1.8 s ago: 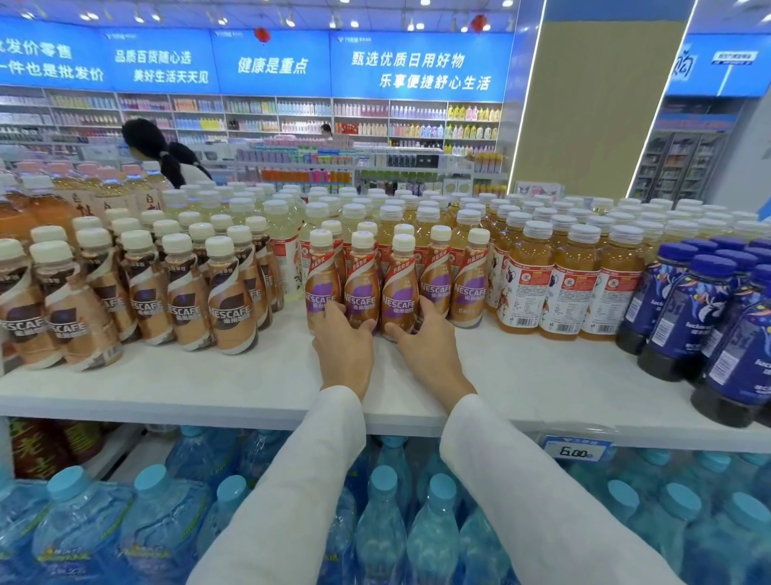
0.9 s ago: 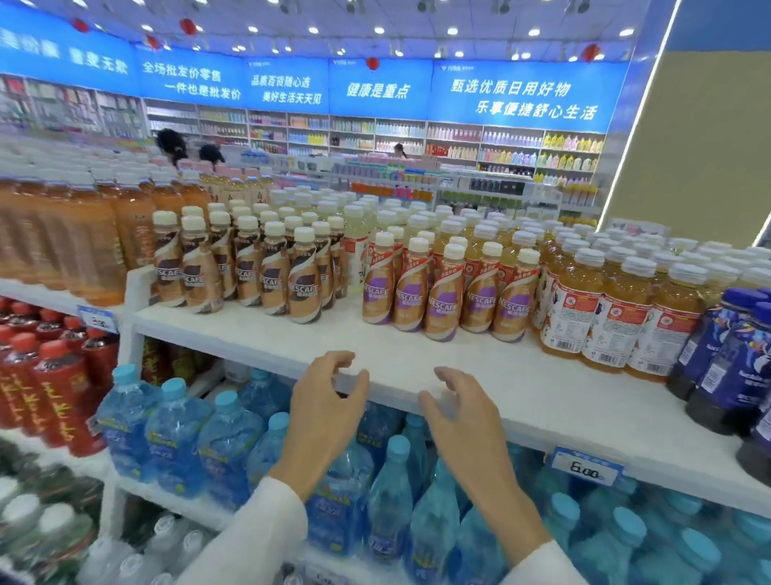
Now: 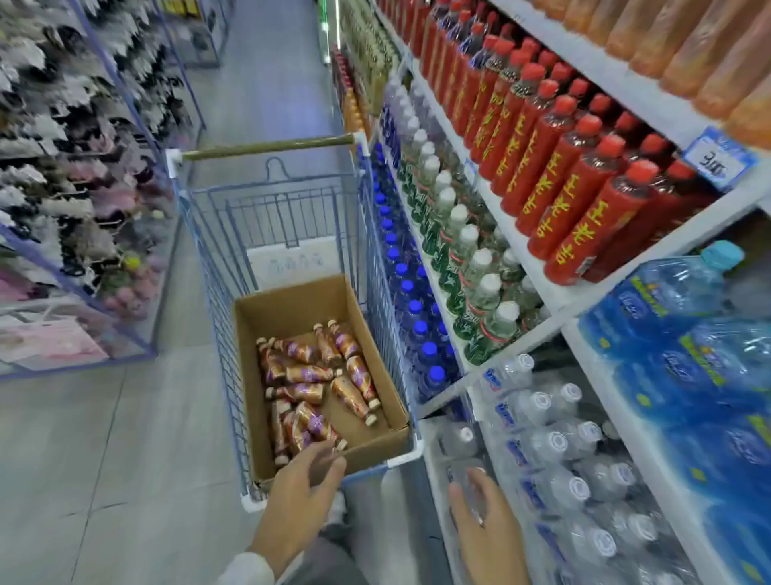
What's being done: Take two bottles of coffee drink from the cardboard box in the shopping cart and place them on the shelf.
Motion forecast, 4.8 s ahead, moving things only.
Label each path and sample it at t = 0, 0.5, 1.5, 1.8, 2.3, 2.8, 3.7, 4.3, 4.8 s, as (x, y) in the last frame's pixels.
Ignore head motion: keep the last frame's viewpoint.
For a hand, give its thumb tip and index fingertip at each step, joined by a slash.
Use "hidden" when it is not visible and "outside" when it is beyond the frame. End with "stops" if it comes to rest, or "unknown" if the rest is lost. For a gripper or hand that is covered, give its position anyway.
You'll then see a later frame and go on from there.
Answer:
purple-label Nescafe coffee bottle: (316, 423) (316, 423) (302, 371) (260, 387) (242, 413) (288, 343) outside hidden hidden
purple-label Nescafe coffee bottle: (299, 435) (299, 435) (299, 435) (299, 435) (298, 432) (367, 362) outside hidden hidden
left hand: (349, 457)/(341, 445) (305, 413)/(302, 408) (312, 371)/(306, 369) (265, 375)/(267, 383) (246, 407)/(246, 412) (297, 340)/(299, 342) outside unknown
right hand: (438, 482)/(458, 476) (390, 427)/(395, 418) (358, 401)/(361, 396) (313, 400)/(320, 400) (283, 446)/(301, 440) (348, 368)/(364, 361) outside unknown

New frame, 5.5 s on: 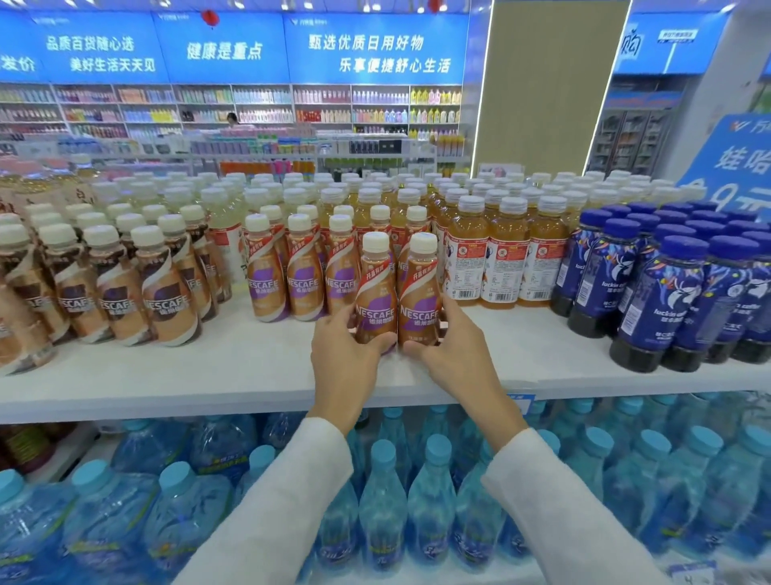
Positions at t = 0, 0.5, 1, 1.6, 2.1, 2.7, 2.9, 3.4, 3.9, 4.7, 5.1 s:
purple-label Nescafe coffee bottle: (376, 293) (382, 267) stops
purple-label Nescafe coffee bottle: (419, 296) (419, 267) stops
left hand: (398, 329)/(368, 302) (392, 302)/(365, 287) (389, 297)/(360, 287) (390, 295)/(369, 292) (379, 323)/(357, 315) outside outside outside outside outside unknown
right hand: (400, 341)/(423, 291) (398, 310)/(421, 274) (400, 307)/(426, 270) (400, 306)/(431, 267) (415, 337)/(431, 300) outside outside outside outside outside outside

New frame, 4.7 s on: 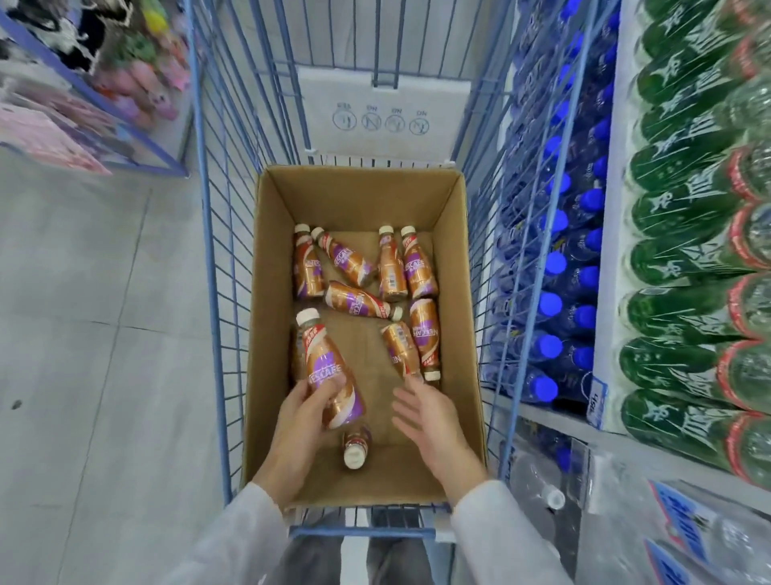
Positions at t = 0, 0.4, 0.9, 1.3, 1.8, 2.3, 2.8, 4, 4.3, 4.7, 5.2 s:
purple-label Nescafe coffee bottle: (328, 372) (284, 406) (286, 407) outside hidden hidden hidden hidden hidden hidden hidden
purple-label Nescafe coffee bottle: (402, 351) (397, 345) (402, 414) outside hidden hidden hidden hidden hidden hidden hidden
left hand: (344, 379)/(342, 379) (310, 413)/(296, 411) (299, 421)/(302, 403) outside unknown
right hand: (402, 379)/(399, 383) (407, 332)/(408, 348) (391, 403)/(392, 392) outside unknown

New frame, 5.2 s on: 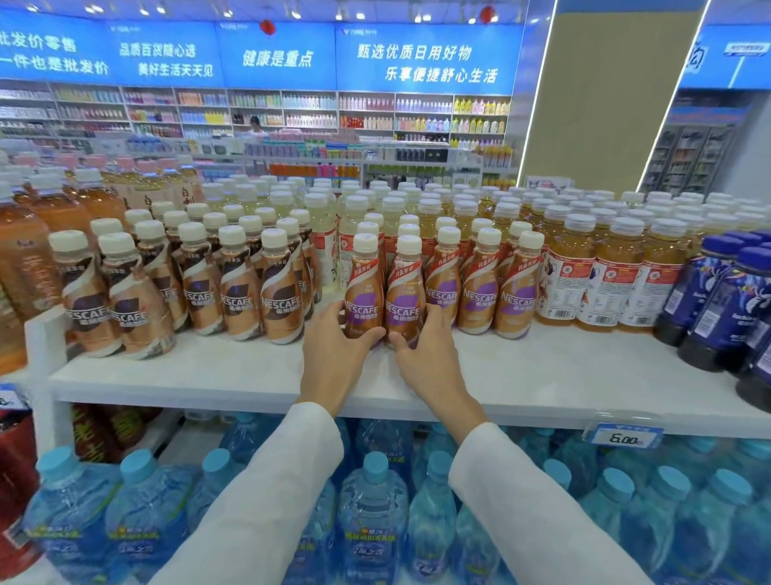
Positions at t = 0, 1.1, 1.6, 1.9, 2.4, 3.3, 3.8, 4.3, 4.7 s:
left hand: (385, 325)/(351, 299) outside outside outside outside outside unknown
right hand: (393, 331)/(417, 306) outside/(296, 544) outside outside outside outside outside outside outside

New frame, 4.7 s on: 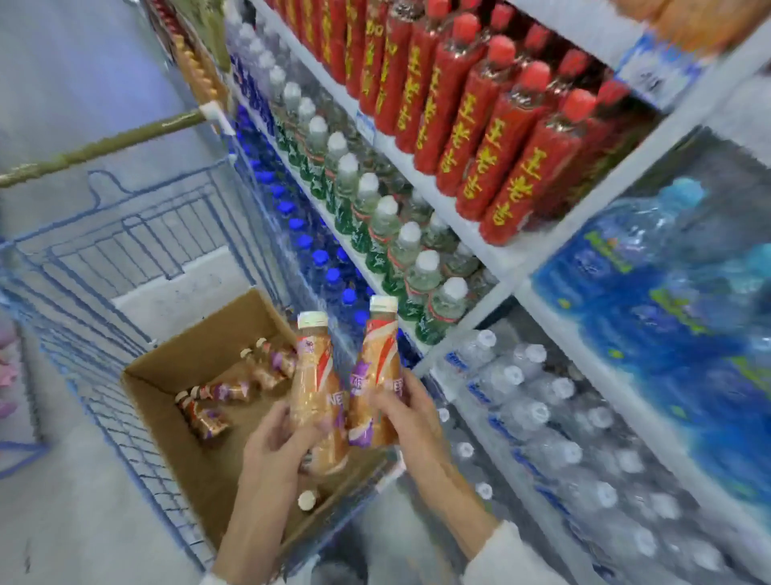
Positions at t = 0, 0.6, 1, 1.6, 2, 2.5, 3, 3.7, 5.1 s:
purple-label Nescafe coffee bottle: (318, 396) outside hidden hidden hidden hidden hidden hidden hidden
purple-label Nescafe coffee bottle: (376, 374) outside hidden hidden hidden hidden hidden hidden hidden
left hand: (350, 434)/(343, 400) outside unknown
right hand: (376, 391)/(379, 367) outside unknown

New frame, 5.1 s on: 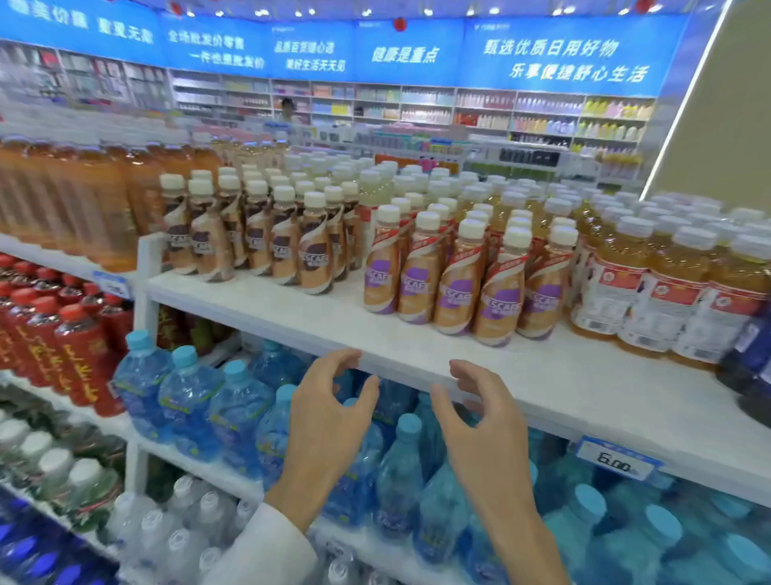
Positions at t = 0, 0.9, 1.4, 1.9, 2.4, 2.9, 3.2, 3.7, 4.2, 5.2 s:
purple-label Nescafe coffee bottle: hidden outside outside outside outside outside outside outside outside (337, 479)
purple-label Nescafe coffee bottle: hidden outside outside outside outside outside outside outside outside (415, 515)
left hand: (373, 377)/(364, 354) outside outside unknown
right hand: (436, 386)/(449, 358) outside outside unknown

